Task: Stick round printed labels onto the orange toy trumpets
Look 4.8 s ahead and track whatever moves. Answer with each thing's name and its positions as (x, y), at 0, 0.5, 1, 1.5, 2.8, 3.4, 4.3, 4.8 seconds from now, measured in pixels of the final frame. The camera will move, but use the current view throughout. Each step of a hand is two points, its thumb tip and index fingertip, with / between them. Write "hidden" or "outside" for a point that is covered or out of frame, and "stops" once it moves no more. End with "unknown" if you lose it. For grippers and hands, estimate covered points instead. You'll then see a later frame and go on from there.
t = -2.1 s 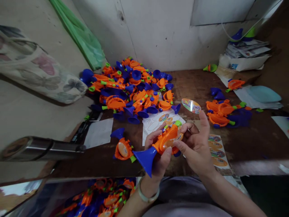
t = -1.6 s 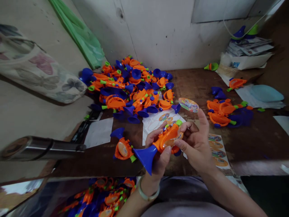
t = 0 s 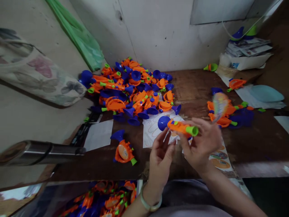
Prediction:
orange toy trumpet with blue bell: (179, 128) (167, 138) (167, 137) (167, 135) (132, 143) (126, 151) stops
oval printed label: (220, 107) (177, 147) (176, 138) (177, 137) hidden (128, 151) stops
partly used label sheet: (156, 126) (156, 126) (156, 126) (156, 126) (167, 131) (165, 134) (171, 155) (171, 152)
left hand: (174, 147)/(168, 131) (168, 149)/(161, 130) (171, 150)/(162, 132) (168, 144)/(162, 131) (138, 152)/(145, 141) (156, 135)/(155, 124) (172, 133)/(169, 126) (173, 129)/(168, 121)
right hand: (178, 134)/(192, 122) (174, 139)/(182, 135) (170, 139)/(183, 131) (170, 139)/(181, 131) (177, 123)/(180, 115) (177, 127)/(174, 122) (178, 144)/(170, 147) (179, 143)/(176, 132)

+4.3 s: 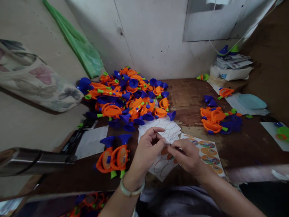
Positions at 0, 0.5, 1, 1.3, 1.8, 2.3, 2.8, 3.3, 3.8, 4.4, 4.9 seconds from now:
orange toy trumpet with blue bell: (160, 113) (160, 113) (160, 113) (160, 113) (160, 113) (160, 113) (160, 113) (160, 113) (168, 113) (163, 144) (163, 147)
oval printed label: hidden hidden hidden hidden hidden outside outside (199, 108) (169, 98) (165, 150) (162, 151)
oval printed label: hidden hidden hidden hidden hidden outside outside (211, 101) (177, 87) (185, 108) (183, 114)
partly used label sheet: (164, 160) (163, 157) (166, 154) (163, 165) (158, 146) (158, 143) (158, 144) (162, 144) (165, 142) hidden hidden
left hand: (166, 138)/(163, 131) (166, 134)/(162, 127) (169, 139)/(165, 131) (168, 135)/(161, 126) (156, 126)/(154, 123) (155, 126)/(153, 123) (157, 126)/(156, 124) (162, 124)/(165, 120) (163, 135)/(159, 123) (154, 146)/(154, 135) (161, 161)/(156, 142)
right hand: (171, 149)/(163, 152) (173, 148)/(168, 137) (173, 148)/(173, 141) (174, 153)/(166, 154) (224, 137)/(239, 127) (288, 148)/(288, 129) (276, 141)/outside (195, 129)/(209, 113) (170, 114)/(181, 93) (174, 139)/(192, 113) (169, 145)/(188, 118)

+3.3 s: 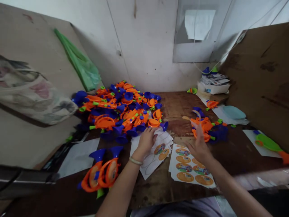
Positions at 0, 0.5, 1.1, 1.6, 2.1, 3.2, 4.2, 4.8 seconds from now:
orange toy trumpet with blue bell: (154, 123) (159, 124) (154, 156) (153, 158) (153, 157) (152, 155) (152, 155) (153, 158)
oval printed label: (187, 119) (160, 110) (154, 160) (152, 161) (153, 160) (153, 160) hidden hidden
oval printed label: (197, 113) (166, 101) (171, 120) (170, 125) (170, 122) (171, 125) (151, 154) (154, 161)
left hand: (154, 135)/(158, 130) (155, 146)/(152, 134) (145, 157)/(146, 146) (150, 172)/(147, 153) (152, 168)/(147, 155) (151, 164)/(146, 157) (152, 164)/(145, 143) (157, 174)/(146, 146)
right hand: (185, 139)/(196, 123) (161, 125)/(170, 107) (163, 149)/(178, 125) (158, 155)/(175, 129) (159, 153)/(176, 128) (160, 149)/(169, 133) (158, 164)/(158, 150) (156, 151)/(163, 152)

